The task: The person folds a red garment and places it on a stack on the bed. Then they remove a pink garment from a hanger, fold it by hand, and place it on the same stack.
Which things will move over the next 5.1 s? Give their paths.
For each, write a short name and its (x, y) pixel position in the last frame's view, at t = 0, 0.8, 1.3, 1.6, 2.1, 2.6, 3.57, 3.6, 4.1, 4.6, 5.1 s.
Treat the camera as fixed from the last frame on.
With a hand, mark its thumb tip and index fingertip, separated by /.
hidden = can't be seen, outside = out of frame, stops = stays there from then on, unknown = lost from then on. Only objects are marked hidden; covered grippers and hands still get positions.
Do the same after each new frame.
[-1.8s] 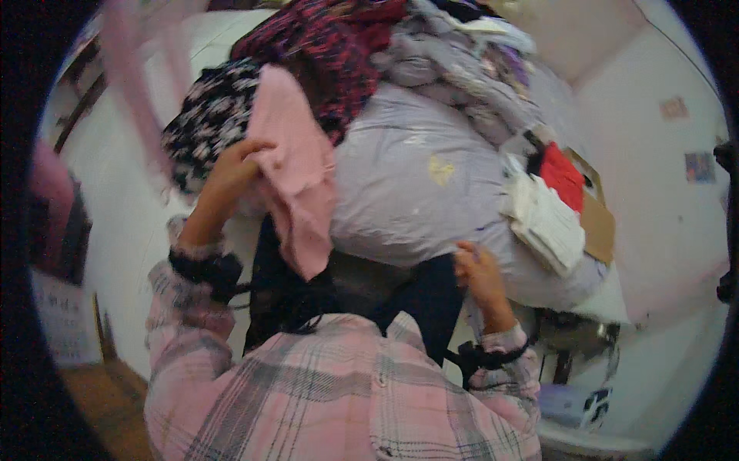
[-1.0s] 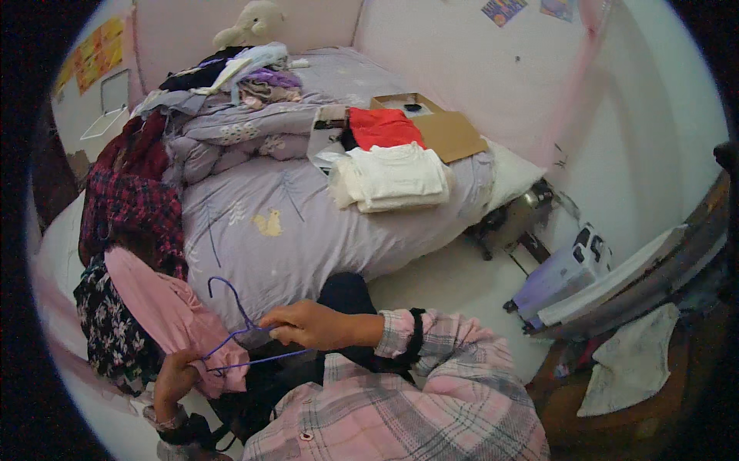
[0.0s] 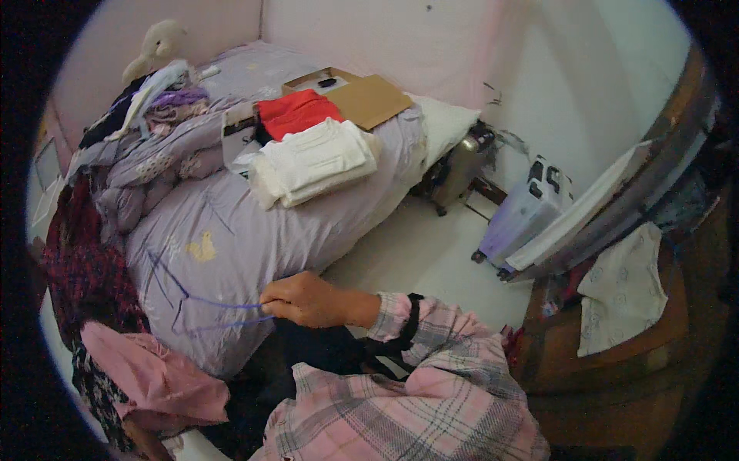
pink leggings: (156, 380) (169, 402) (169, 407) (156, 400) (162, 401) (169, 397) (164, 402) (160, 400) (156, 400) (153, 392) (152, 390)
blue wire hanger: (202, 309) (280, 326) (272, 333) (256, 327) (253, 343) (248, 338) (242, 308) (240, 303) (241, 328) hidden hidden
left hand: (131, 388)/(133, 378) (156, 424)/(177, 421) (149, 425)/(157, 413) (148, 414)/(144, 401) (183, 405)/(186, 397) (167, 405)/(172, 395) (135, 428)/(131, 413) (133, 430)/(128, 414) (136, 423)/(130, 412) (141, 422)/(135, 409) (143, 418)/(139, 402)
right hand: (269, 312)/(267, 304) (301, 311)/(304, 304) (300, 313)/(308, 303) (289, 298)/(292, 290) (277, 305)/(276, 301) (267, 309)/(268, 303) (272, 268)/(272, 267) (273, 264)/(273, 263) (266, 277)/(266, 276) (278, 158)/(278, 149) (254, 237)/(250, 227)

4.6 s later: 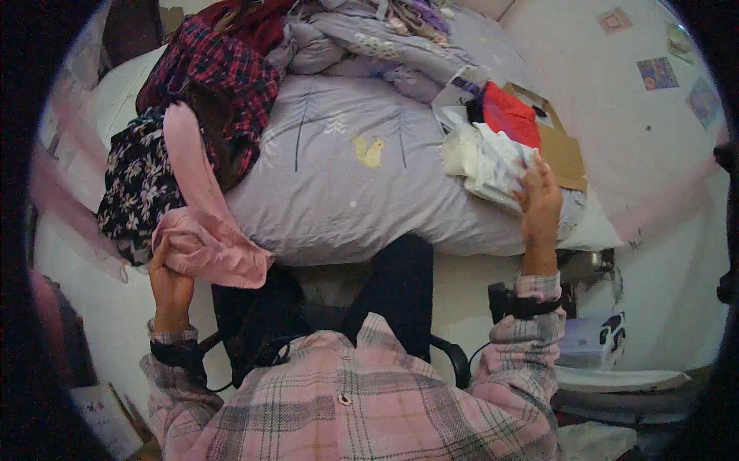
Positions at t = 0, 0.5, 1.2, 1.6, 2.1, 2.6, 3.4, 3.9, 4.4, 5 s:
pink leggings: (208, 225) (211, 225) (219, 235) (230, 222) (225, 221) (245, 207) (329, 252) (333, 295) (233, 272) (251, 265)
left hand: (165, 239)/(170, 222) (174, 241)/(184, 223) (175, 236)/(199, 207) (170, 218)/(200, 185) (162, 191)/(171, 173) (170, 191)/(173, 183) (307, 372)/(336, 351) (216, 290)/(232, 258) (115, 201)/(120, 172) (125, 207)/(127, 179)
right hand: (530, 170)/(528, 160) (458, 203)/(457, 190) (361, 252)/(357, 240) (328, 279)/(319, 258) (338, 256)/(330, 244) (436, 197)/(431, 189) (571, 244)/(575, 230) (555, 266)/(580, 249) (437, 260)/(446, 241) (464, 241)/(472, 197)

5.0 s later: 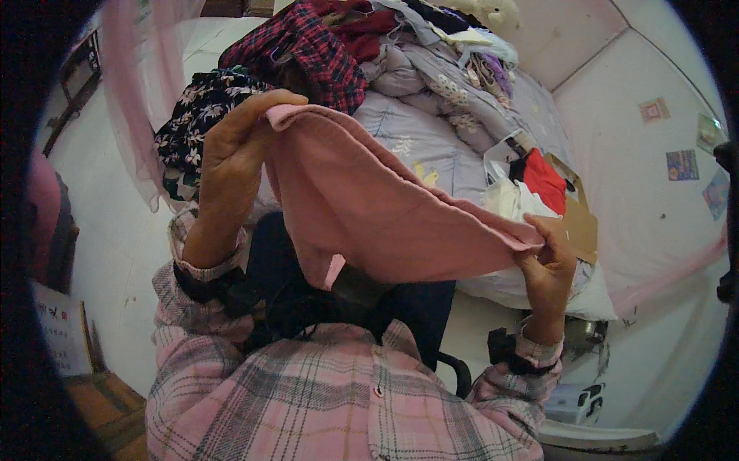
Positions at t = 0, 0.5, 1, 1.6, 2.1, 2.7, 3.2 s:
pink leggings: (375, 213) (409, 214) (414, 225) (414, 236) stops
left hand: (277, 117)/(294, 96) (300, 123)/(315, 111) (295, 144)/(307, 144) (323, 177)/(335, 158) (330, 160)/(336, 156) (333, 165)/(337, 169) (337, 156)/(352, 161)
right hand: (516, 250)/(529, 218) (604, 225)/(594, 225) (582, 224)/(573, 224) (566, 248)/(564, 237) (543, 248)/(539, 241) (532, 237)/(525, 233) (525, 235)/(521, 222)

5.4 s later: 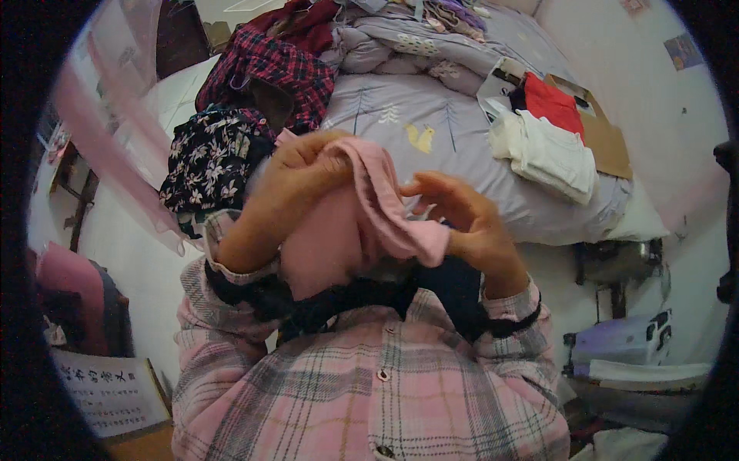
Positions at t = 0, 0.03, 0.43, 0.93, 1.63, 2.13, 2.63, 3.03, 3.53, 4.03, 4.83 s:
pink leggings: (346, 225) (346, 220) (264, 190) (320, 90) (359, 178) (362, 205) (378, 88) (376, 153) (341, 173) (343, 173) (337, 178)
left hand: (346, 165)/(366, 156) (341, 154)/(366, 143) (294, 98)/(317, 80) (148, 74)/(153, 54) (211, 115)/(211, 100) (258, 130)/(267, 131) (254, 51)/(262, 28) (258, 118)/(262, 107) (210, 143)/(210, 142) (273, 140)/(278, 139) (419, 286)/(422, 286)
right hand: (427, 235)/(418, 177) (419, 243)/(410, 179) (376, 282)/(360, 252) (528, 157)/(538, 138) (552, 197)/(547, 182) (554, 204)/(546, 192) (567, 181)/(565, 160) (511, 193)/(510, 184) (494, 241)/(489, 231) (494, 263)/(492, 255) (491, 233)/(484, 229)

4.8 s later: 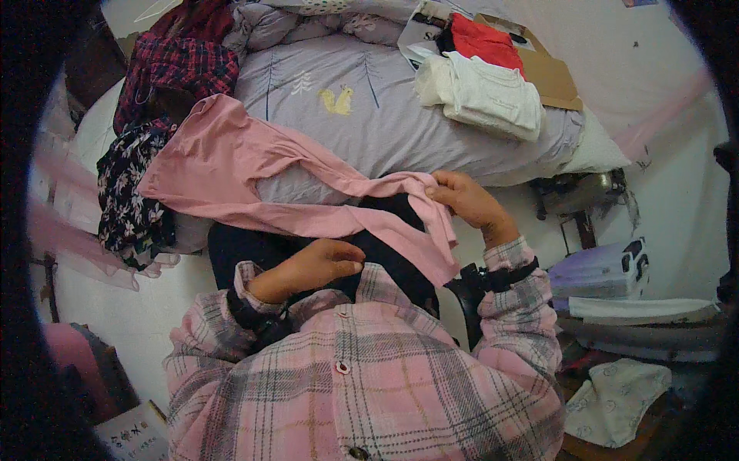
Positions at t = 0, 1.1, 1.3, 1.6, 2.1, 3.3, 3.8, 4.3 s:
pink leggings: (254, 167) (241, 176) (238, 175) (242, 170) (244, 169) (230, 170) stops
left hand: (359, 267)/(363, 264) (330, 273)/(333, 266) (322, 252)/(326, 240) (339, 249)/(340, 219) (319, 244)/(324, 225) (246, 189)/(266, 181) (281, 201)/(297, 197) (292, 216)/(310, 200)
right hand: (429, 192)/(420, 188) (424, 216)/(414, 197) (433, 212)/(415, 185) (387, 227)/(364, 202) (338, 185)/(325, 181) (320, 253)/(302, 190) (328, 198)/(323, 205) (323, 204)/(322, 212)

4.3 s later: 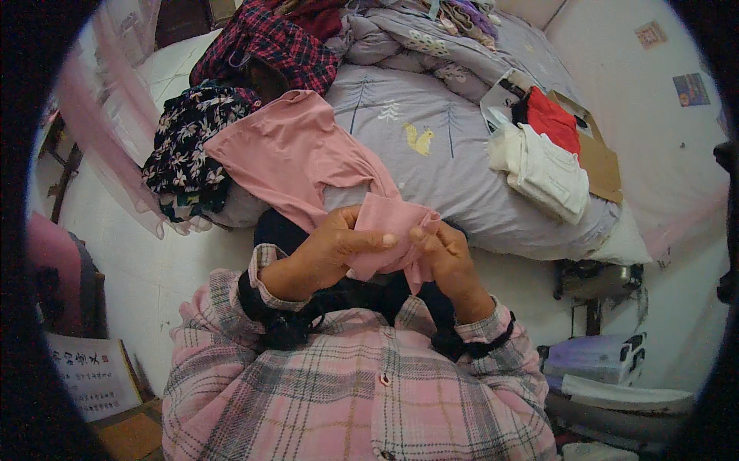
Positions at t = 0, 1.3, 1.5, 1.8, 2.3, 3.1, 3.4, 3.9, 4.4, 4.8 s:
left hand: (389, 233)/(401, 224) (385, 272)/(399, 267) (390, 270)/(403, 261) (384, 260)/(400, 245) (384, 265)/(402, 257) (388, 345)/(420, 344) (396, 333)/(419, 330) (403, 306)/(414, 299) (406, 286)/(421, 278) (402, 272)/(413, 261)
right hand: (414, 232)/(407, 238) (478, 210)/(449, 196) (468, 209)/(435, 203) (476, 204)/(447, 189) (437, 232)/(457, 178) (601, 223)/(591, 220) (593, 255)/(583, 251) (543, 214)/(532, 236) (472, 230)/(464, 235) (439, 271)/(434, 247)

